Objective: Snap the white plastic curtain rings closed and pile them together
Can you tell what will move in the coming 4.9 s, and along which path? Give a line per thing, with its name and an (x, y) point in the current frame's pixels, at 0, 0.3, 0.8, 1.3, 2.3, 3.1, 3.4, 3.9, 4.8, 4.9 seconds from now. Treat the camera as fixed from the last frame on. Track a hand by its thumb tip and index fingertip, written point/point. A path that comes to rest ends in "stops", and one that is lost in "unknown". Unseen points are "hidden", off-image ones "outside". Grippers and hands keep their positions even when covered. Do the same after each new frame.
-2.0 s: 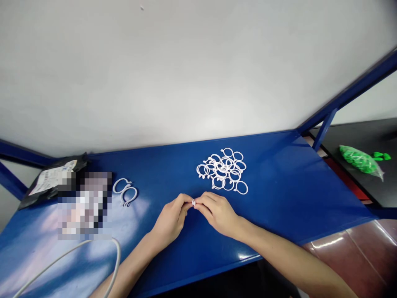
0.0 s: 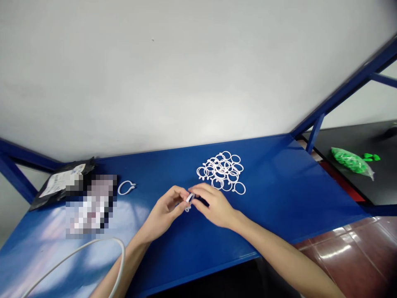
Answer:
white plastic curtain ring: (126, 188) (126, 188) (126, 188) (126, 188) (126, 188) (172, 184) (192, 203) (192, 202) (194, 200) (202, 190)
left hand: (188, 201)/(187, 199) (185, 192)/(185, 191) (188, 194)/(188, 194) (192, 200)/(194, 199) (185, 201)/(190, 196) (167, 192)/(170, 186) (190, 203)/(190, 202) (192, 204)/(192, 205) (190, 203)/(195, 200) (190, 201)/(192, 191)
right hand: (194, 199)/(187, 192) (200, 196)/(195, 197) (199, 204)/(190, 202) (195, 199)/(194, 198) (195, 203)/(194, 203) (203, 192)/(199, 185) (195, 206)/(192, 205) (196, 203)/(193, 205) (195, 204)/(196, 205) (201, 195)/(201, 197)

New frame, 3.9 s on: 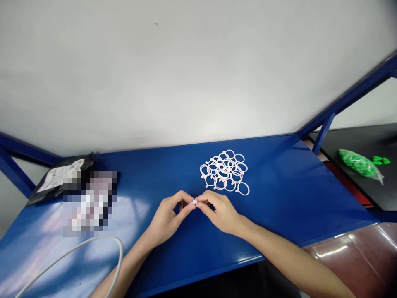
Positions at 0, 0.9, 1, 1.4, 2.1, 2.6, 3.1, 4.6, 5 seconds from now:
white plastic curtain ring: (195, 203) (196, 201) (205, 191) (230, 176) hidden hidden hidden hidden hidden
left hand: (194, 204)/(194, 205) (192, 203)/(196, 200) (191, 201)/(194, 190) (186, 194)/(183, 180) (185, 196)/(185, 181) stops
right hand: (198, 204)/(194, 205) (197, 204)/(198, 205) (203, 195)/(203, 197) (226, 173)/(229, 173) (195, 216)/(194, 209) (195, 217)/(194, 209) (195, 216)/(194, 208) (201, 190)/(198, 182) (199, 194)/(197, 187)

